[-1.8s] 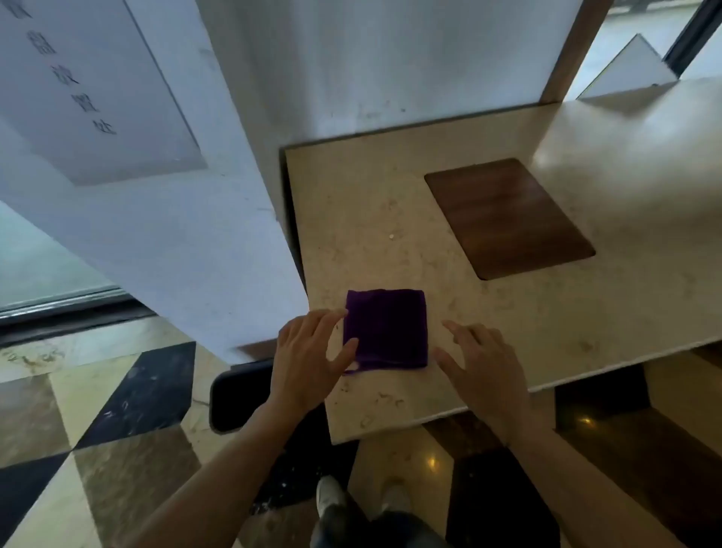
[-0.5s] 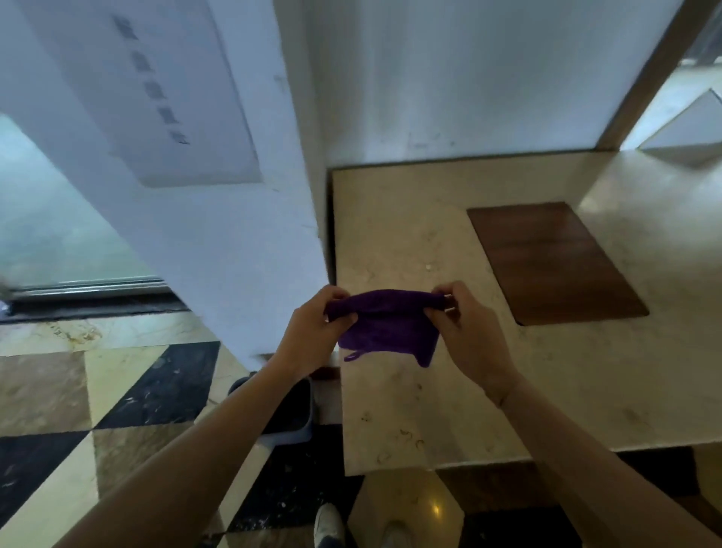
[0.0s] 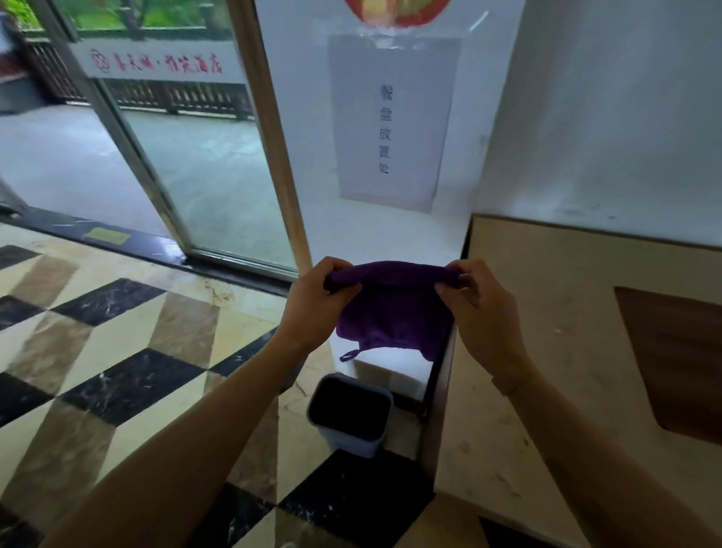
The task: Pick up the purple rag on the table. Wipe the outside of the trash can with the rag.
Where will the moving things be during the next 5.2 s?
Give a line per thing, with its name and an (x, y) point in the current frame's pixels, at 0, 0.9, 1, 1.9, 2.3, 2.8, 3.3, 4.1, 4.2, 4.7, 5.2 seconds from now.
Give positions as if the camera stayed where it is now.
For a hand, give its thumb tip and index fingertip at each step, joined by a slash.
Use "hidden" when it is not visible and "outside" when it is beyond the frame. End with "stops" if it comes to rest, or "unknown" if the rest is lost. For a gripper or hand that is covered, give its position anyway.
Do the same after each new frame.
purple rag: (393, 305) (289, 304) (299, 309) (341, 429) (342, 433) (354, 459) (361, 459) (347, 459) (332, 448) (335, 448) (354, 466)
gray plastic trash can: (351, 416) (351, 416) (351, 416) (351, 416) (351, 416) (351, 416) (345, 427) (332, 462) (338, 464) (335, 464) (329, 462)
left hand: (357, 284)/(359, 273) (266, 285)/(267, 273) (275, 290)/(275, 278) (327, 415)/(328, 410) (330, 422)/(331, 416) (347, 465)/(358, 458) (331, 433)/(328, 428) (323, 431)/(315, 446) (321, 434)/(316, 448) (314, 433)/(312, 449) (309, 434)/(306, 449)
right hand: (443, 285)/(445, 272) (329, 292)/(332, 279) (338, 297)/(340, 283) (359, 424)/(362, 420) (360, 434)/(365, 429) (362, 459)/(370, 449) (355, 455)/(368, 451) (337, 456)/(347, 450) (323, 450)/(332, 442) (314, 453)/(324, 435) (340, 462)/(352, 447)

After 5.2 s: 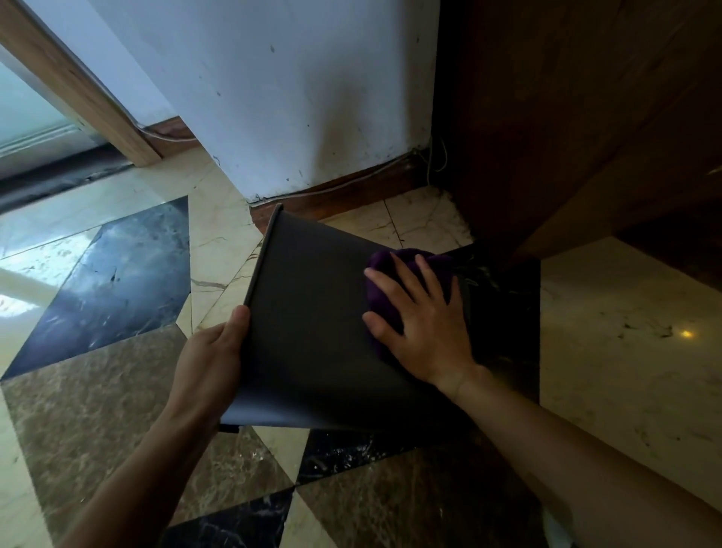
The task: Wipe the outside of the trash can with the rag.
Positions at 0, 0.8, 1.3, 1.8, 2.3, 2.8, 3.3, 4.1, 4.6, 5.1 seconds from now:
purple rag: (404, 294) (342, 291) (444, 261) (465, 269) (451, 334) (465, 322) (432, 249) (466, 272) (342, 252) (377, 237)
gray plastic trash can: (344, 328) (372, 324) (366, 325) (354, 316) (349, 323) (356, 323) (356, 325) (336, 341) (410, 299) (368, 282)
left hand: (245, 302)/(268, 345) (270, 299)/(290, 348) (266, 300)/(291, 342) (310, 172)/(305, 208) (290, 190)/(280, 214) (296, 192)/(288, 216) (288, 185)/(284, 222) (300, 220)/(314, 243) (289, 254)/(324, 234) (260, 240)/(296, 238)
right hand: (368, 310)/(371, 267) (301, 338)/(298, 279) (433, 261)/(442, 243) (457, 265)/(459, 251) (432, 351)/(426, 319) (465, 325)/(460, 299) (428, 233)/(413, 224) (492, 270)/(483, 230) (293, 273)/(287, 202) (344, 254)/(342, 201)

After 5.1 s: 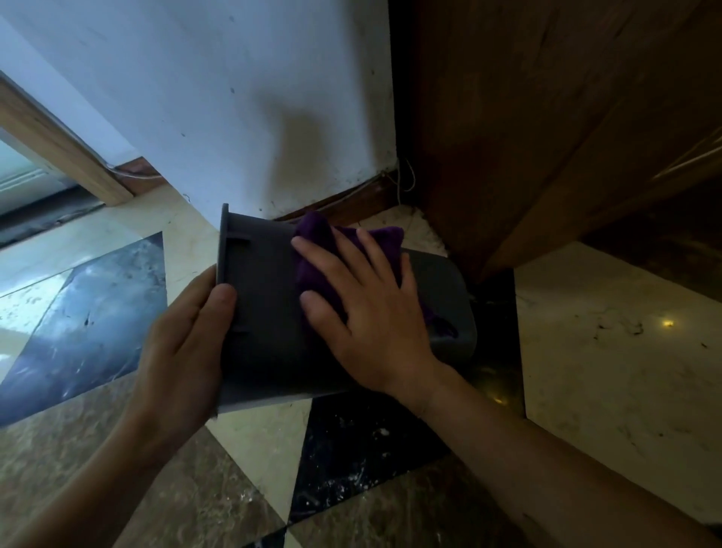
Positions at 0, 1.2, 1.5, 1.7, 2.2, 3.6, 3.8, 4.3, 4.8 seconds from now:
purple rag: (344, 266) (242, 277) (306, 268) (356, 272) (405, 300) (376, 324) (268, 291) (349, 303) (405, 279)
gray plastic trash can: (333, 314) (343, 331) (312, 336) (304, 344) (296, 370) (303, 326) (331, 316) (306, 329) (315, 335)
left hand: (223, 280)/(260, 275) (201, 283)/(236, 324) (177, 277)/(197, 349) (158, 294)/(175, 364) (154, 313)/(174, 323) (247, 285)/(250, 288) (257, 289)/(266, 284) (216, 303)/(235, 316) (246, 250)/(257, 256)
right hand: (312, 285)/(307, 233) (222, 290)/(214, 232) (287, 276)/(289, 232) (342, 266)/(343, 238) (399, 310)/(398, 274) (373, 321)/(375, 282) (271, 311)/(266, 263) (351, 301)/(350, 272) (407, 269)/(412, 259)

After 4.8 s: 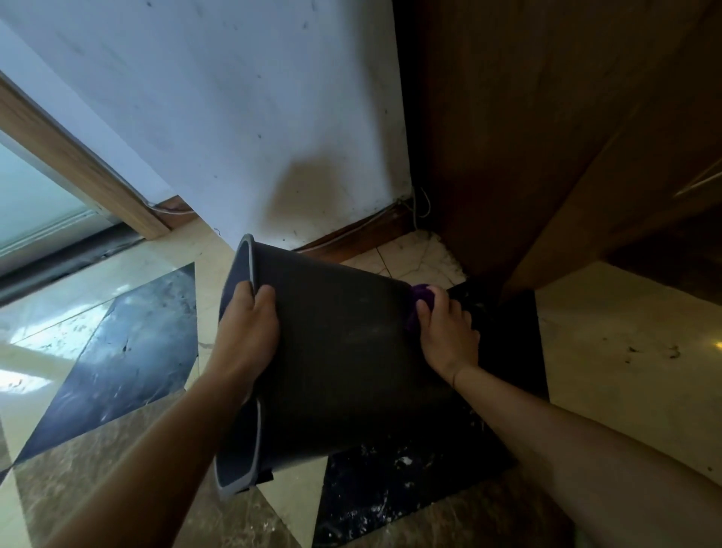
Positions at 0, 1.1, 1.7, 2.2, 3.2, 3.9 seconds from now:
purple rag: (421, 305) (430, 300) (290, 309) (372, 305) (432, 290) (382, 277)
gray plastic trash can: (333, 362) (341, 365) (343, 372) (326, 379) (306, 346) (307, 369)
left hand: (269, 282)/(279, 288) (272, 283)/(281, 298) (248, 280)/(304, 305) (229, 295)/(261, 317) (213, 295)/(225, 308) (219, 295)/(253, 334)
right hand: (421, 295)/(427, 284) (431, 294)/(438, 289) (288, 331)/(285, 313) (373, 306)/(379, 291) (438, 281)/(438, 279) (393, 267)/(390, 246)

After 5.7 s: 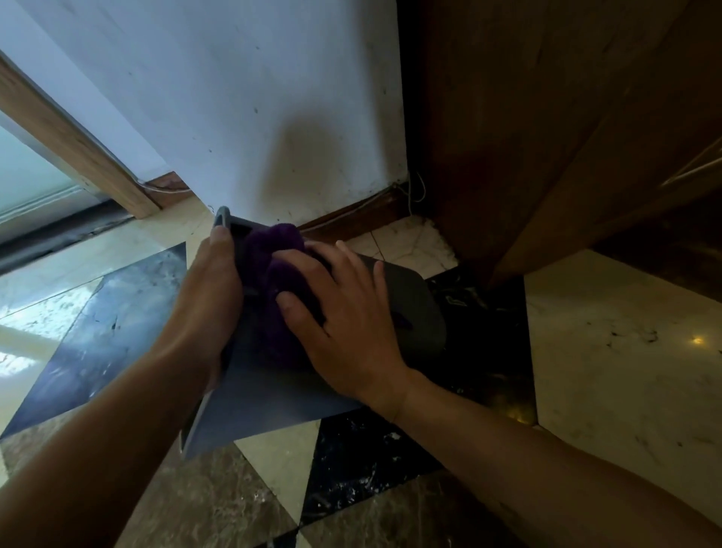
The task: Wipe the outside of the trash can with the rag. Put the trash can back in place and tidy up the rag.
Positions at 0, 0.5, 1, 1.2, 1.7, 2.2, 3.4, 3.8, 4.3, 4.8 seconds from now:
purple rag: (280, 282) (381, 285) (418, 296) (422, 314) (427, 324) (420, 326) (412, 157) (408, 140) (405, 114) hidden
gray plastic trash can: hidden (291, 333) (290, 332) (297, 330) (289, 318) (292, 321) (318, 249) (322, 233) (315, 227) (291, 196)
right hand: (289, 291)/(285, 254) (387, 286)/(388, 267) (421, 296)/(427, 279) (425, 309)/(423, 296) (429, 315)/(433, 300) (420, 321)/(422, 309) (393, 186)/(413, 140) (391, 166)/(411, 122) (378, 134)/(410, 83) unknown

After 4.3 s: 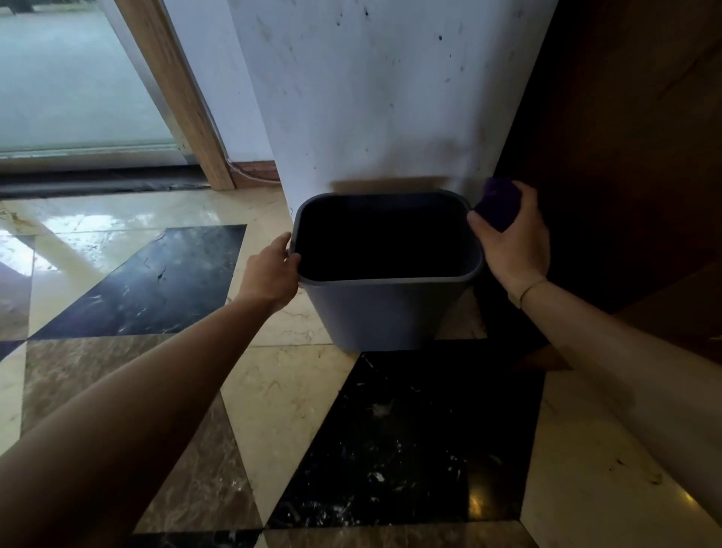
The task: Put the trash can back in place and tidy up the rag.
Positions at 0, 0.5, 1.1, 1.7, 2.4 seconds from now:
gray plastic trash can: (386, 267) (378, 235) stops

